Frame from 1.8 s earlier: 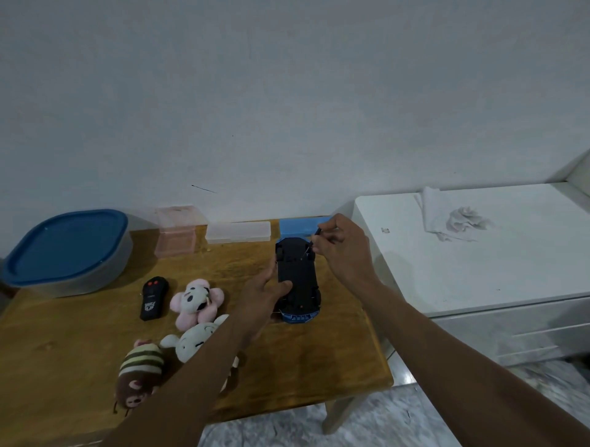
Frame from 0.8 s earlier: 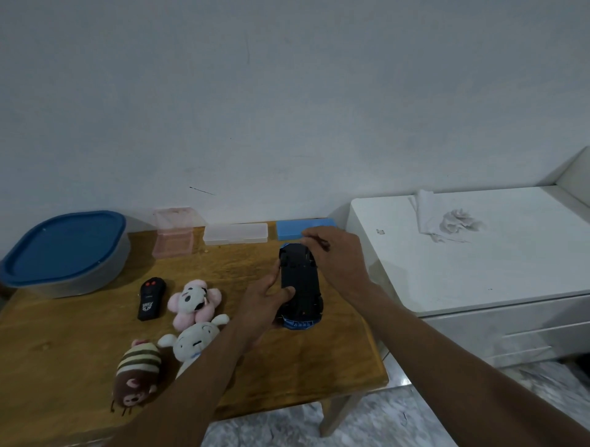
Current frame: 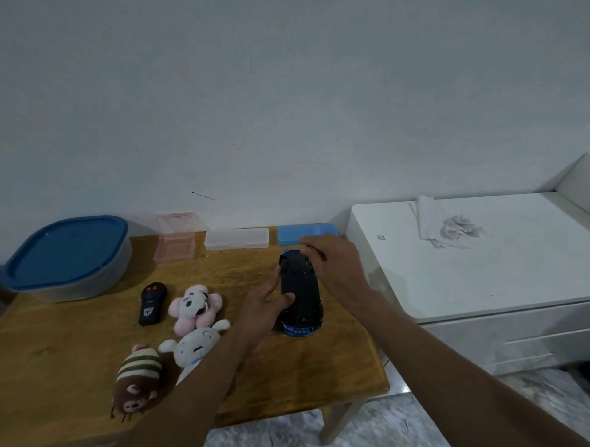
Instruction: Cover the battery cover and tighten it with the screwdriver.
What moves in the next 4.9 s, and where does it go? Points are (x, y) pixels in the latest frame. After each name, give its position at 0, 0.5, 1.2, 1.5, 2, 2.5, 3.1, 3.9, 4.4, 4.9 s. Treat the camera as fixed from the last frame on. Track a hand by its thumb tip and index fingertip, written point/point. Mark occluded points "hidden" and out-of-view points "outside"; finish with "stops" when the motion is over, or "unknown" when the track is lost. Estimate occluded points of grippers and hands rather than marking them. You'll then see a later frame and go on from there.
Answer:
blue toy car: (300, 292) (301, 294) (304, 295) (305, 295) (302, 295) (302, 297) (306, 309) (311, 330) (304, 333) (297, 335)
small black screwdriver: (320, 253) (317, 256) (320, 253) (318, 251) (316, 252) (326, 254) (339, 260) (347, 277) (355, 276) (360, 290)
left hand: (293, 295)/(284, 264) (294, 296)/(285, 265) (296, 297)/(288, 265) (297, 297)/(288, 266) (294, 298)/(286, 267) (294, 301)/(286, 269) (300, 315)/(290, 292) (297, 320)/(320, 317) (327, 329)/(311, 328) (309, 341)/(280, 337)
right hand: (306, 244)/(302, 234) (303, 247)/(300, 234) (306, 245)/(305, 233) (309, 247)/(308, 232) (309, 250)/(308, 232) (314, 247)/(316, 233) (332, 262)/(337, 263) (339, 278)/(346, 278) (344, 279)/(353, 279) (352, 291)/(361, 291)

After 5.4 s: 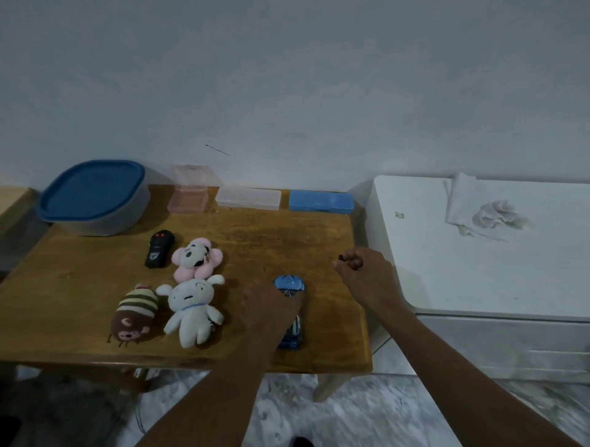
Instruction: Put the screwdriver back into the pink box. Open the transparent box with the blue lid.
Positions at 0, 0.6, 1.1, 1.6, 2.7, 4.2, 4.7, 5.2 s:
small black screwdriver: (343, 258) (233, 199) (184, 188) (183, 200) (189, 198) stops
left hand: (302, 290)/(264, 285) (189, 220)/(186, 204) (166, 201)/(170, 190) (167, 215)/(175, 213) (169, 203)/(177, 195) unknown
right hand: (334, 259)/(339, 261) (231, 198)/(228, 195) (182, 184)/(179, 183) (180, 194)/(176, 198) (200, 181)/(197, 175) (201, 201)/(203, 199) (194, 199)/(200, 198) (156, 206)/(169, 199)

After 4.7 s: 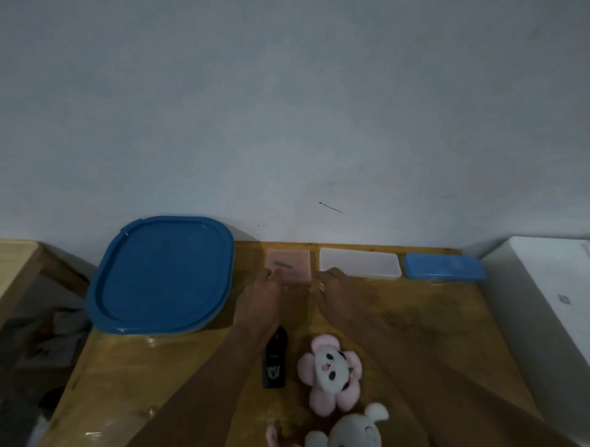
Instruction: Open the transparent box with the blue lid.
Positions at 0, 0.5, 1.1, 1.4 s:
left hand: (280, 287)/(283, 274) (281, 337)/(267, 320) (148, 376)/(127, 347) (102, 284)/(91, 268)
right hand: (313, 283)/(313, 275) (313, 331)/(317, 309) (221, 342)/(230, 325) (201, 275)/(220, 263)

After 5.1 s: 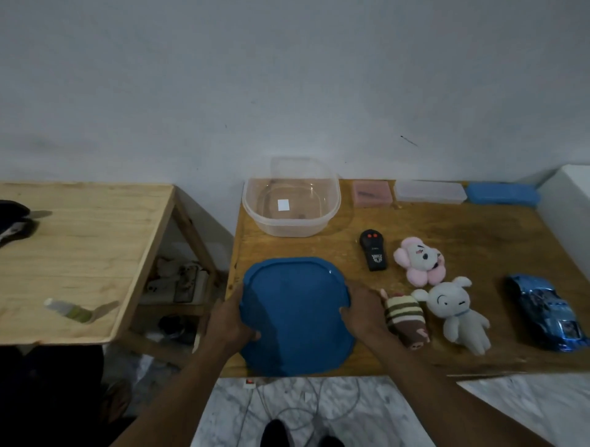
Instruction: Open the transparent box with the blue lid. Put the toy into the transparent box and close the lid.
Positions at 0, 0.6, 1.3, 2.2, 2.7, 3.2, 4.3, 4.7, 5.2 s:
black remote control: (373, 250) (373, 250) (373, 250) (374, 238) (373, 228) (307, 166) (273, 182) (276, 187) (283, 190)
pink flower plush: (420, 260) (420, 260) (420, 260) (410, 261) (412, 252) (365, 181) (303, 191) (303, 195) (299, 186)
left hand: (263, 336)/(241, 277) (265, 302)/(251, 264) (402, 253)/(396, 228) (390, 250)/(383, 229) (386, 240)/(384, 216) (313, 181)/(311, 153) (280, 185)/(276, 169) (286, 190)/(281, 175) (283, 175)/(279, 157)
right hand: (342, 307)/(337, 289) (337, 290)/(346, 278) (419, 252)/(416, 233) (410, 269)/(398, 244) (414, 258)/(405, 235) (367, 189)/(358, 167) (303, 194)/(300, 176) (302, 198)/(300, 178) (301, 178)/(301, 165)

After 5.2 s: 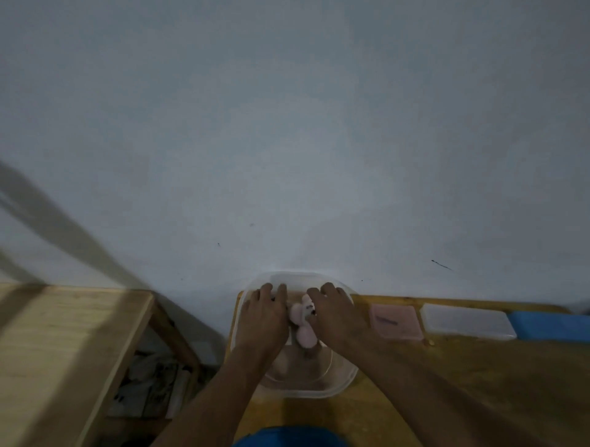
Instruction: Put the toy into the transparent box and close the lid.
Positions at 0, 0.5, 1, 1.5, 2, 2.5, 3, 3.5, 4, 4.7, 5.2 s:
pink flower plush: (305, 319) (318, 316) stops
white dog plush: outside outside outside outside outside outside (413, 403) (311, 335) (307, 345) (304, 350) (312, 345)
brown striped plush: outside outside outside outside outside outside (321, 384) (273, 319) (277, 335) (276, 344) (271, 355)
left hand: (285, 307)/(280, 280) (326, 374)/(315, 344) outside outside outside outside (343, 435)/(324, 367) (278, 340)/(270, 301) (279, 345)/(276, 309) (280, 351)/(274, 312) (285, 364)/(285, 333)
right hand: (308, 313)/(308, 291) (376, 359)/(380, 328) outside outside outside outside (408, 425)/(407, 375) (301, 339)/(310, 301) (297, 350)/(296, 323) (300, 339)/(300, 310) (321, 370)/(324, 341)

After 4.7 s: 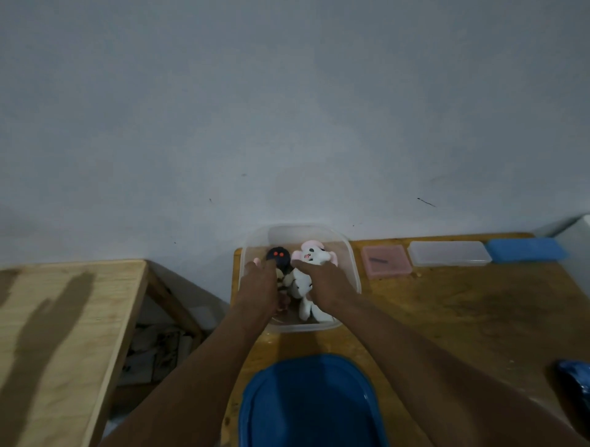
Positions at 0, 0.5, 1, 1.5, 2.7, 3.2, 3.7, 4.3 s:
blue container lid: (312, 407) (312, 407) (316, 438) (309, 425) (301, 289) (298, 276) stops
brown striped plush: (279, 290) (276, 298) (273, 308) (273, 308) hidden hidden hidden hidden
left hand: (285, 294)/(274, 261) (294, 300)/(290, 274) outside/(273, 408) outside/(242, 440) (231, 311)/(238, 296) (239, 287)/(244, 283) (246, 283)/(246, 277) (268, 292)/(271, 241)
right hand: (302, 282)/(299, 257) (328, 301)/(327, 277) (360, 431)/(363, 399) outside/(381, 444) (372, 306)/(368, 295) (357, 282)/(352, 277) (355, 275)/(351, 262) (322, 292)/(326, 240)

